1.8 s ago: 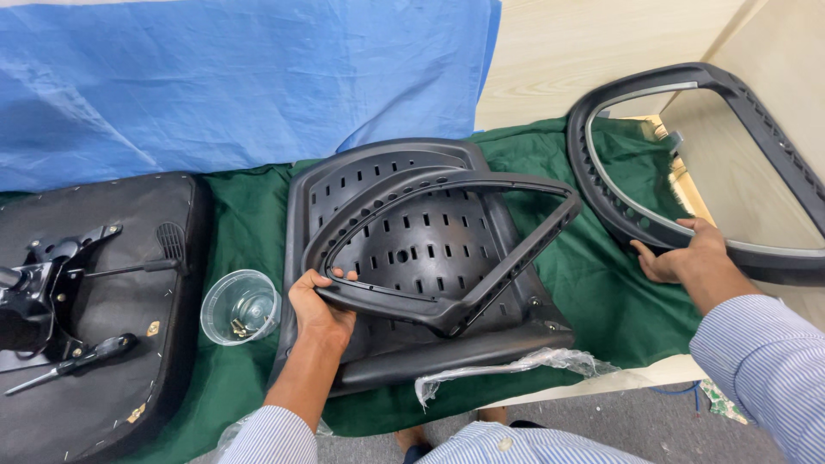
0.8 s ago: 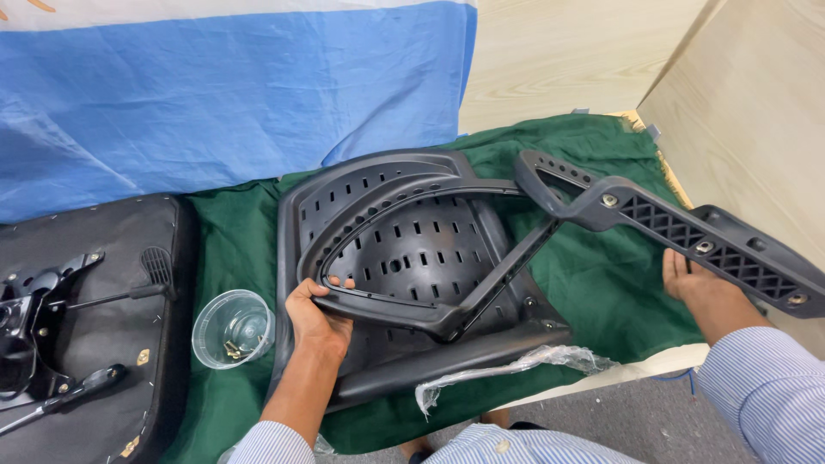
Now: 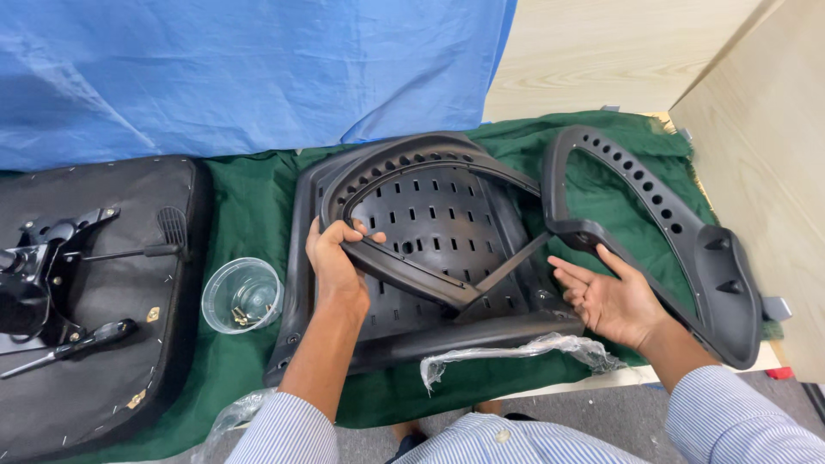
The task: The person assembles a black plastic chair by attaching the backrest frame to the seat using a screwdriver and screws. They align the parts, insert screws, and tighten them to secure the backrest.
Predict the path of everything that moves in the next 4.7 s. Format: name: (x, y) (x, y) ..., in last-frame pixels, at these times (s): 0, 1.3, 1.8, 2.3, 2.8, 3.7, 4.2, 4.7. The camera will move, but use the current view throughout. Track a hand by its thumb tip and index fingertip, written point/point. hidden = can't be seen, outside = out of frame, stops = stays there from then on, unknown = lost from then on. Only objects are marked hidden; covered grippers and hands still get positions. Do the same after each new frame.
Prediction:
black plastic loop armrest: (432, 232) (425, 228) (410, 256) (399, 250) (403, 228) (416, 180) (428, 193) (422, 224)
left hand: (353, 235)/(345, 212) (299, 159)/(363, 184) (328, 244)/(348, 243) (317, 252)/(339, 246) (321, 221)/(309, 191) (400, 238)/(417, 193) (370, 263)/(400, 219) (406, 264)/(440, 244)
right hand: (598, 245)/(547, 258) (503, 248)/(504, 236) (488, 207)/(483, 208) (485, 212)/(478, 234) (487, 225)/(480, 214) (454, 164)/(447, 170) (478, 179)/(471, 186) (485, 228)/(479, 197)

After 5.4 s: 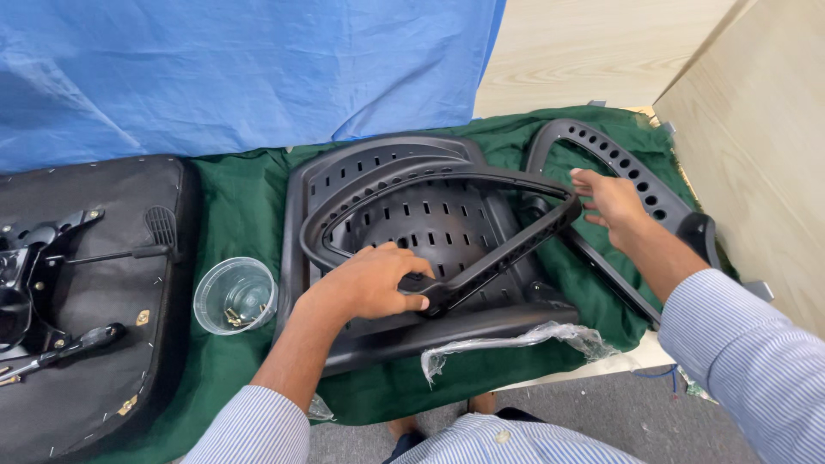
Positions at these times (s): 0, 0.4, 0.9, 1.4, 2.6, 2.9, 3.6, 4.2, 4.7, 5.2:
black plastic loop armrest: (441, 232) (440, 225) (456, 198) (455, 149) (390, 202) (361, 202) (349, 201) (306, 186) (323, 178) (351, 185)
black slotted chair backrest: (412, 251) (412, 251) (412, 251) (412, 251) (421, 249) (422, 250) (438, 262) (456, 242) (539, 187) (594, 178)
left hand: (424, 309)/(427, 284) (386, 293)/(398, 276) (369, 272)/(383, 252) (458, 159)/(471, 157) (382, 187)/(391, 179) (337, 188)/(362, 179) (307, 177)/(340, 173) (233, 160)/(291, 139) (282, 160)/(303, 157) (358, 162)/(356, 156)
right hand: (574, 173)/(576, 181) (532, 189)/(547, 203) (547, 170)/(542, 190) (526, 178)/(523, 155) (502, 248)/(537, 256) (503, 255)/(544, 250) (513, 251)/(533, 275) (548, 259)/(549, 272) (637, 236)/(631, 237) (676, 250)/(659, 244)

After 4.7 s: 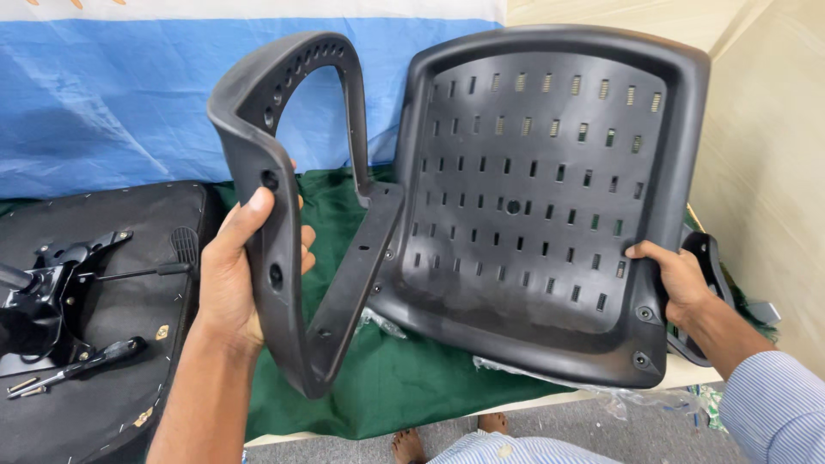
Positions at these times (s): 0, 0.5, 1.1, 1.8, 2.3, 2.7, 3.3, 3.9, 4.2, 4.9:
black plastic loop armrest: (303, 206) (332, 212) (331, 240) (343, 240) (323, 240) (361, 244) (368, 236) (378, 245) (382, 250) (361, 223)
black slotted chair backrest: (531, 206) (587, 196) (583, 183) (582, 182) (587, 177) (579, 188) (589, 183) (594, 177) (614, 197) (587, 234)
left hand: (261, 191)/(285, 187) (336, 191)/(337, 184) (330, 189)/(341, 197) (357, 183)/(372, 191) (327, 189)/(350, 206) (375, 188)/(389, 202) (389, 200)/(382, 180) (401, 207)/(396, 191) (412, 211)/(409, 191) (394, 190)/(366, 170)
right hand: (632, 252)/(628, 253) (675, 265)/(659, 260) (662, 250)/(643, 245) (656, 256)/(635, 247) (661, 255)/(645, 252) (652, 262)/(633, 256) (671, 233)/(660, 230) (577, 146)/(592, 134) (401, 144)/(408, 106) (415, 175)/(430, 119)

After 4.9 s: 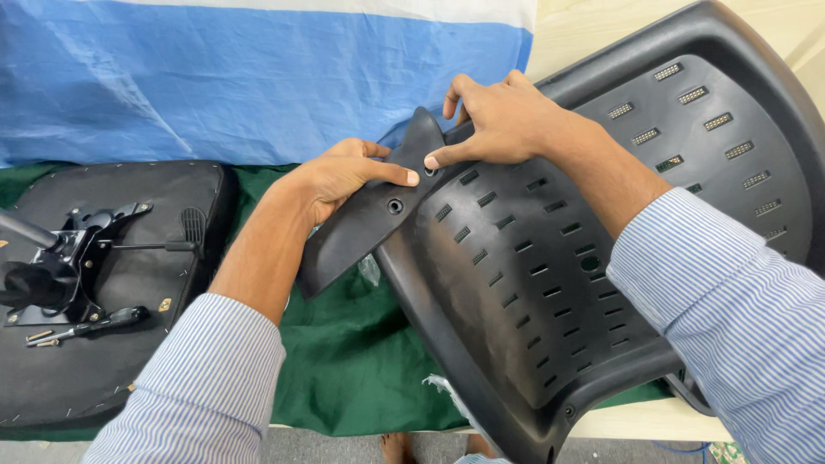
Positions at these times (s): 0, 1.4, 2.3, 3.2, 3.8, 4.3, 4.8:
black plastic loop armrest: (376, 210) (360, 210) (348, 220) (349, 228) stops
black slotted chair backrest: (599, 245) (580, 234) (574, 240) (575, 243) (573, 240) (573, 246) (570, 247)
left hand: (411, 180)/(387, 160) (384, 206)/(356, 193) (365, 234)/(355, 206) (367, 261)/(346, 207) (370, 215)/(360, 218) (374, 216)/(355, 202) (369, 215)/(358, 208)
right hand: (434, 168)/(455, 115) (423, 173)/(465, 141) (412, 186)/(445, 141) (412, 197)/(442, 147) (409, 195)/(443, 149) (412, 188)/(453, 158) (411, 190)/(439, 150)

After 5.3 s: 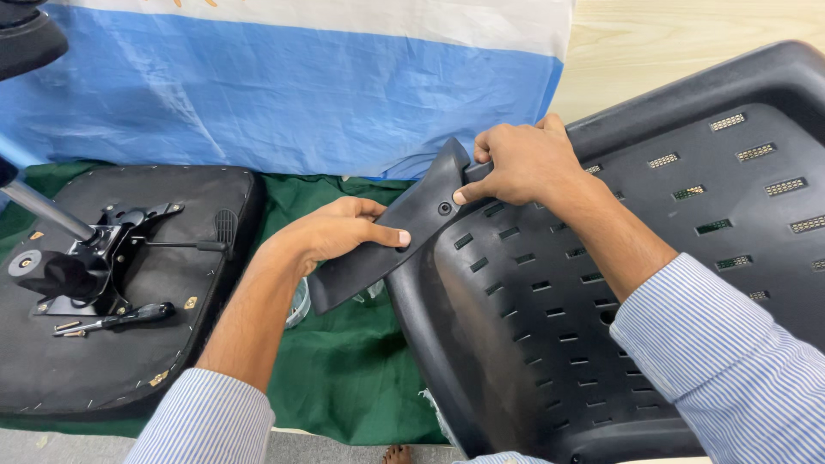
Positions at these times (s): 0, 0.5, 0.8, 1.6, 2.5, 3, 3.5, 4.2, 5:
black plastic loop armrest: (391, 232) (389, 237) (390, 238) (391, 239) (393, 239) (395, 237) (398, 237) (407, 235) (414, 233)
black slotted chair backrest: (608, 284) (610, 288) (611, 286) (610, 289) (613, 292) (614, 292) (616, 295) (620, 299) (624, 302)
small metal screw: hidden hidden hidden hidden hidden hidden hidden (277, 253) (415, 196)
left hand: (404, 241)/(392, 222) (404, 244)/(389, 222) (422, 230)/(390, 213) (418, 227)/(393, 225) (415, 242)/(397, 230) (291, 220)/(305, 219) (262, 324)/(260, 315) (271, 257)/(271, 255) (406, 193)/(422, 195)
right hand: (459, 206)/(490, 174) (446, 233)/(487, 179) (446, 234)/(488, 181) (454, 230)/(494, 189) (449, 237)/(491, 180) (452, 233)/(494, 176) (457, 234)/(501, 179) (464, 232)/(509, 184) (466, 236)/(514, 191)

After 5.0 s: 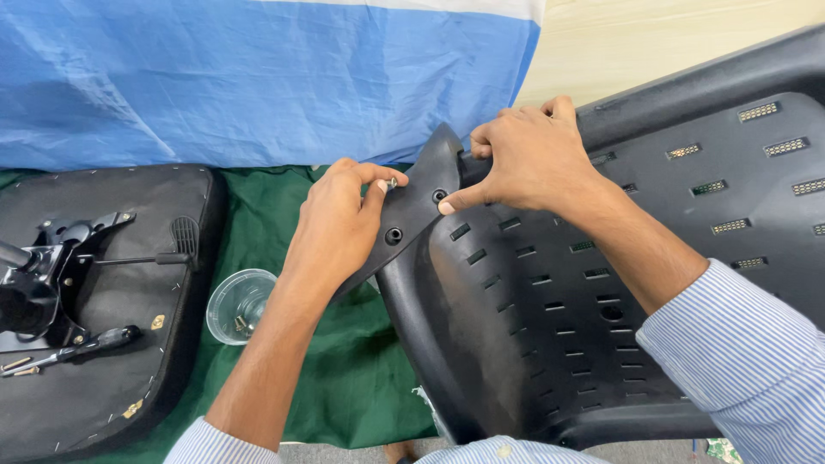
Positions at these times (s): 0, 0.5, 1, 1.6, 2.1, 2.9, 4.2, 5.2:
black plastic loop armrest: (393, 222) (402, 215) (402, 219) (396, 223) (404, 212) (410, 200) (392, 229) (382, 222)
small metal screw: (391, 183) (395, 186) (412, 184) (402, 181) (437, 194) (435, 193) hidden hidden
left hand: (380, 181)/(397, 181) (388, 183)/(405, 181) (401, 182)/(417, 172) (410, 189)/(402, 174) (435, 203)/(436, 192) (425, 193)/(415, 179) (437, 192)/(388, 208) (323, 189)/(328, 202)

